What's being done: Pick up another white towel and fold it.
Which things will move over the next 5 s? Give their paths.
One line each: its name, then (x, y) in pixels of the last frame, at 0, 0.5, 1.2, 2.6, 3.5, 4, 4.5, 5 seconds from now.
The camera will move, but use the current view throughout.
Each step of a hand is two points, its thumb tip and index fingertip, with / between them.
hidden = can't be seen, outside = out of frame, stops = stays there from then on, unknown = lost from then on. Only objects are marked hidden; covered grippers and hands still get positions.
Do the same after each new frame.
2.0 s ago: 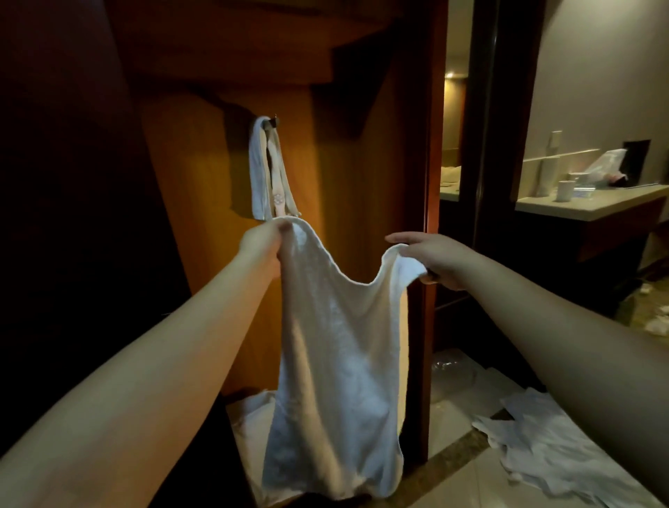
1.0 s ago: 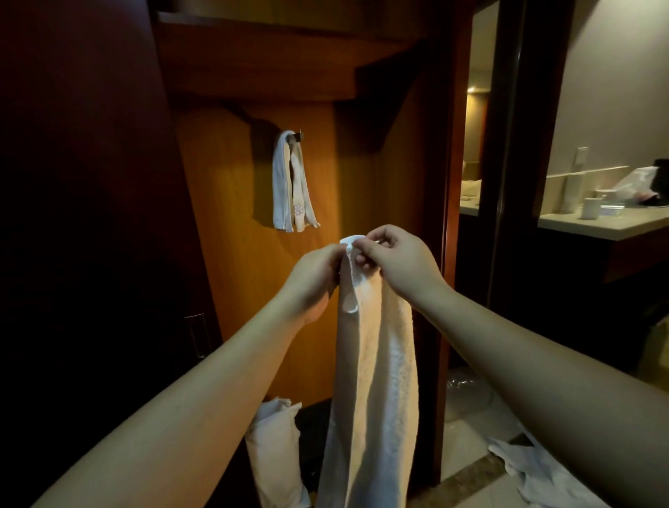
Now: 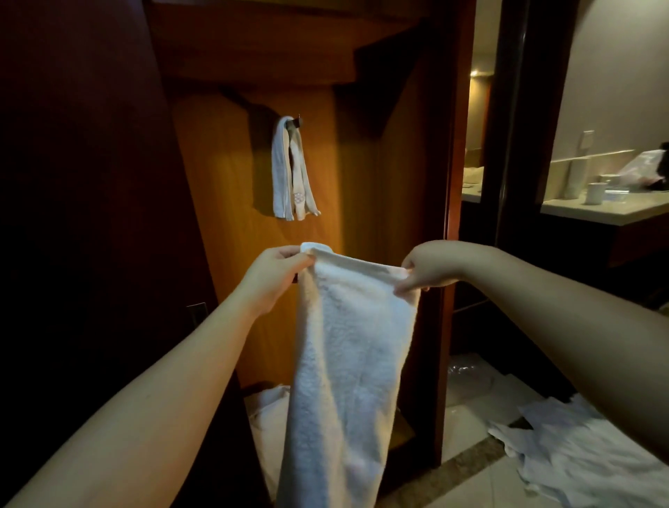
white towel with red emblem: (345, 377) (345, 361) (375, 377) (356, 424) (377, 426) (365, 405) (355, 382) (344, 351)
left hand: (314, 254)/(325, 251) (289, 250)/(298, 246) (303, 242)/(314, 249) (340, 291)/(349, 285) (353, 264)/(347, 284) (348, 294)/(342, 291) (341, 255)/(342, 251) (315, 235)/(310, 240)
right hand: (392, 290)/(408, 289) (386, 249)/(391, 232) (399, 234)/(406, 246) (352, 283)/(330, 296) (338, 306)/(334, 284) (365, 290)/(348, 262) (361, 306)/(351, 304) (359, 311)/(355, 317)

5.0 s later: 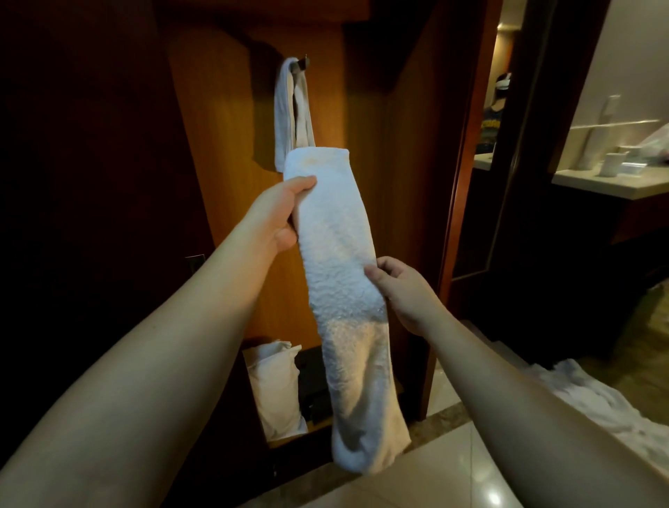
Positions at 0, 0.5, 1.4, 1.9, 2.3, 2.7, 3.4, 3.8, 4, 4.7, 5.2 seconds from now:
white towel with red emblem: (345, 304) (348, 322) (352, 224) (376, 221) (383, 240) (367, 239) (369, 263) (369, 266) (368, 270) (371, 277) (379, 273)
left hand: (319, 183)/(313, 189) (330, 183)/(321, 189) (362, 277)/(337, 248) (306, 306)/(306, 306) (269, 328)/(267, 315) (216, 274)/(225, 276) (258, 318)/(253, 292) (252, 309)/(259, 293) (248, 303)/(257, 293) (224, 322)/(231, 322) (255, 350)/(255, 335)
right hand: (362, 265)/(357, 271) (352, 303)/(338, 300) (358, 187)/(360, 209) (416, 148)/(404, 172) (447, 177)/(444, 188) (462, 184)/(464, 191) (471, 209)/(479, 213) (485, 212)/(488, 228) (475, 210)/(476, 226) (483, 243)/(473, 242) (474, 220)/(470, 245)

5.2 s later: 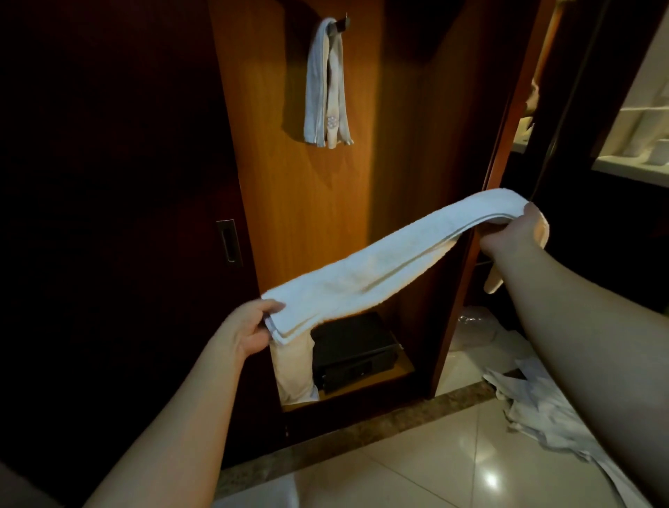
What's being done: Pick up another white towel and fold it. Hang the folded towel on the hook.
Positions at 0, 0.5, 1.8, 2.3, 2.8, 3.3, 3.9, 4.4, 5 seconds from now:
white towel with red emblem: (413, 246) (458, 228) (457, 169) (456, 104) (440, 94) (369, 68) (343, 2) (334, 18) (328, 29)
left hand: (286, 313)/(284, 300) (347, 355)/(355, 339) (447, 200)/(447, 197) (436, 152)/(467, 165) (391, 142)/(394, 148) (317, 77)/(318, 84) outside (284, 8)/(290, 22) (315, 57)/(319, 64)
right hand: (518, 197)/(509, 224) (535, 161)/(506, 160) (467, 130)/(463, 129) unknown

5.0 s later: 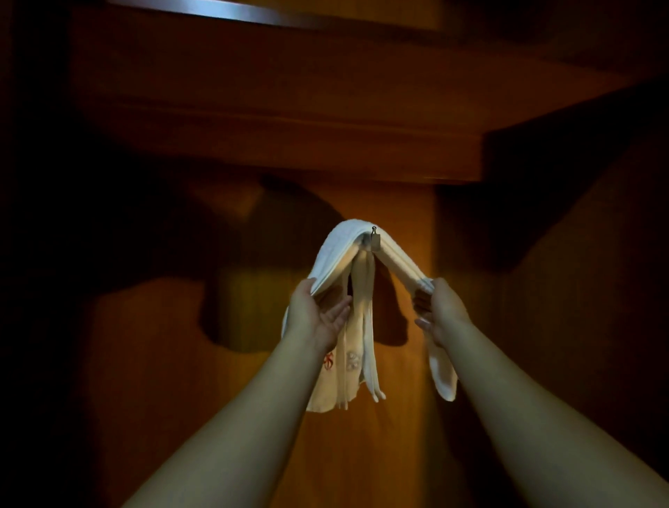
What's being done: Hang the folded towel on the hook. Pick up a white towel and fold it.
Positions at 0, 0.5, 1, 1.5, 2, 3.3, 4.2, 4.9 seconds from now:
white towel with red emblem: (347, 241) (326, 284) (292, 346) (305, 456) stops
left hand: (321, 280)/(329, 285) (329, 324)/(358, 347) (312, 431)/(304, 449) outside unknown
right hand: (430, 284)/(421, 285) (374, 332)/(374, 367) (383, 385)/(391, 413) outside unknown

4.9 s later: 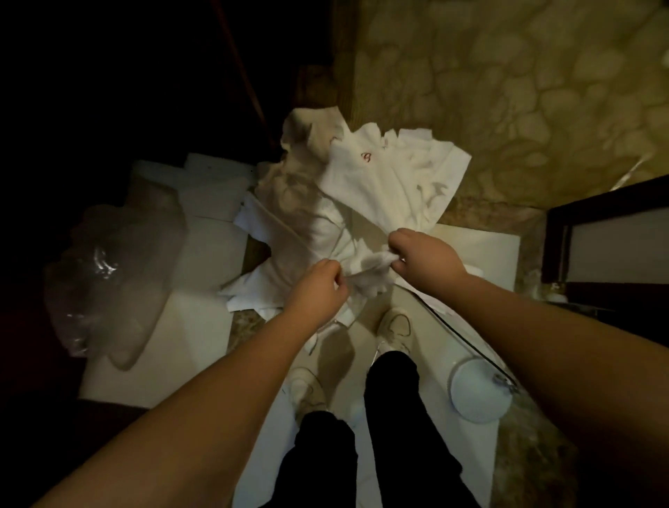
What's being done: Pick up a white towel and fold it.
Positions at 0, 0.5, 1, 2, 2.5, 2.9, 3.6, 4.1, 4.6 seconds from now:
white towel with dark flower emblem: (368, 262) (372, 321) outside hidden hidden hidden hidden hidden hidden
left hand: (345, 283)/(337, 285) (326, 328)/(328, 318) unknown
right hand: (392, 257)/(395, 254) (416, 270)/(447, 274) unknown

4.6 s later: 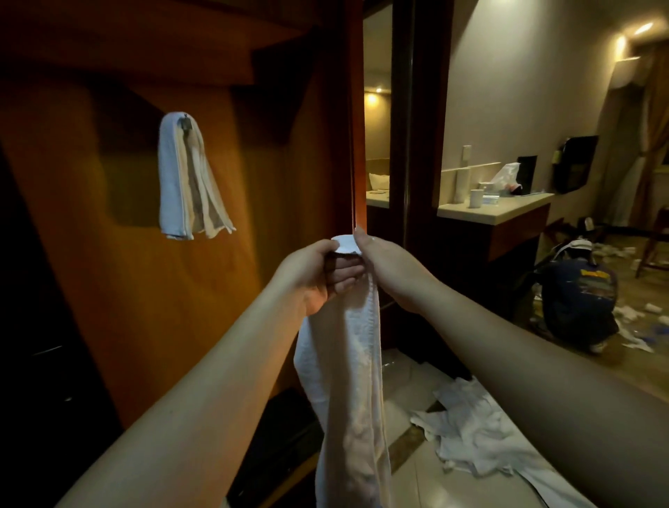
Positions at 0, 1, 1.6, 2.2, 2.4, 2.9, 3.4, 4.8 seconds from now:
white towel with dark flower emblem: (347, 377) (379, 355) (379, 341) (352, 338) (349, 351) (353, 387) (335, 405) (350, 381)
left hand: (339, 246)/(353, 259) (333, 240)/(305, 233) (319, 231)/(319, 221) (300, 210)/(297, 214) (297, 226)/(297, 234) (317, 261)/(330, 258) (327, 272)/(359, 270) (337, 272)/(337, 278)
right hand: (350, 227)/(337, 251) (383, 223)/(374, 233) (416, 189)/(409, 216) (396, 193)/(390, 217) (385, 213)/(380, 229) (351, 243)/(346, 259) (345, 251)/(319, 267) (384, 277)/(347, 298)

